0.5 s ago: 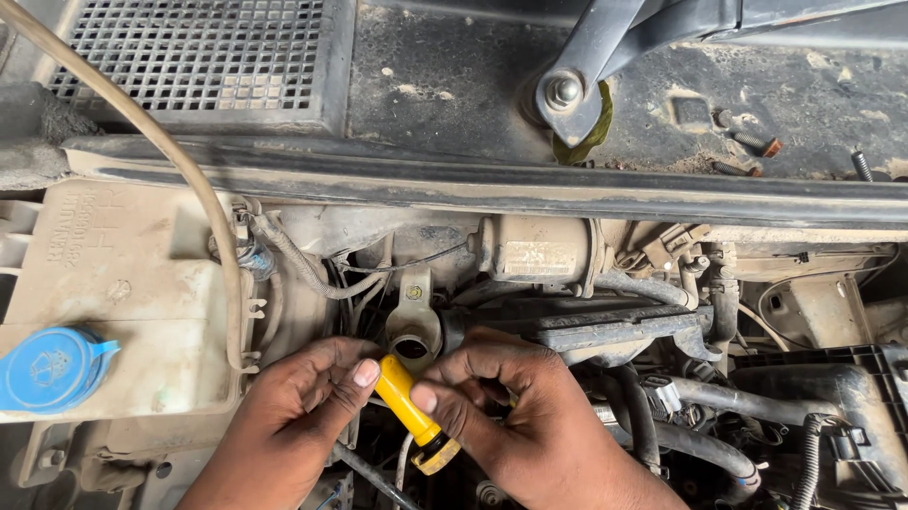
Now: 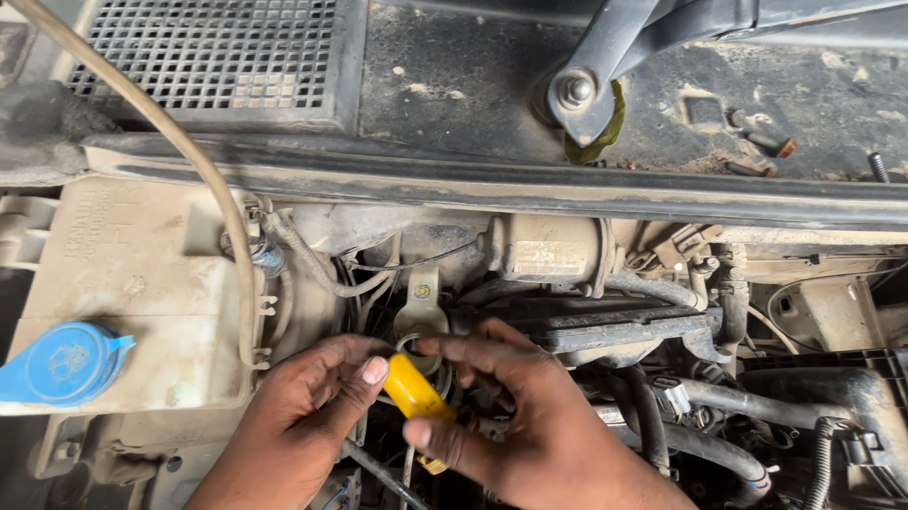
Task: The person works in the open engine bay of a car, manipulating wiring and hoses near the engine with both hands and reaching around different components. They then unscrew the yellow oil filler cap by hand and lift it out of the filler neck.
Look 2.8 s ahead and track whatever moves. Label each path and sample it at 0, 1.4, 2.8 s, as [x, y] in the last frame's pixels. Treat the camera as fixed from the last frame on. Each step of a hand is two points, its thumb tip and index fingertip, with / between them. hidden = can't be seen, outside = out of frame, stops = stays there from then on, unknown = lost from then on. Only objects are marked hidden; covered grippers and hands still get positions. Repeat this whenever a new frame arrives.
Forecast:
yellow oil filler cap: [420, 408] [430, 410] [407, 369]
left hand: [374, 368]/[393, 358] [381, 364]/[383, 364] [385, 381]/[383, 336]
right hand: [420, 418]/[422, 373] [433, 479]/[460, 426] [421, 411]/[424, 331]

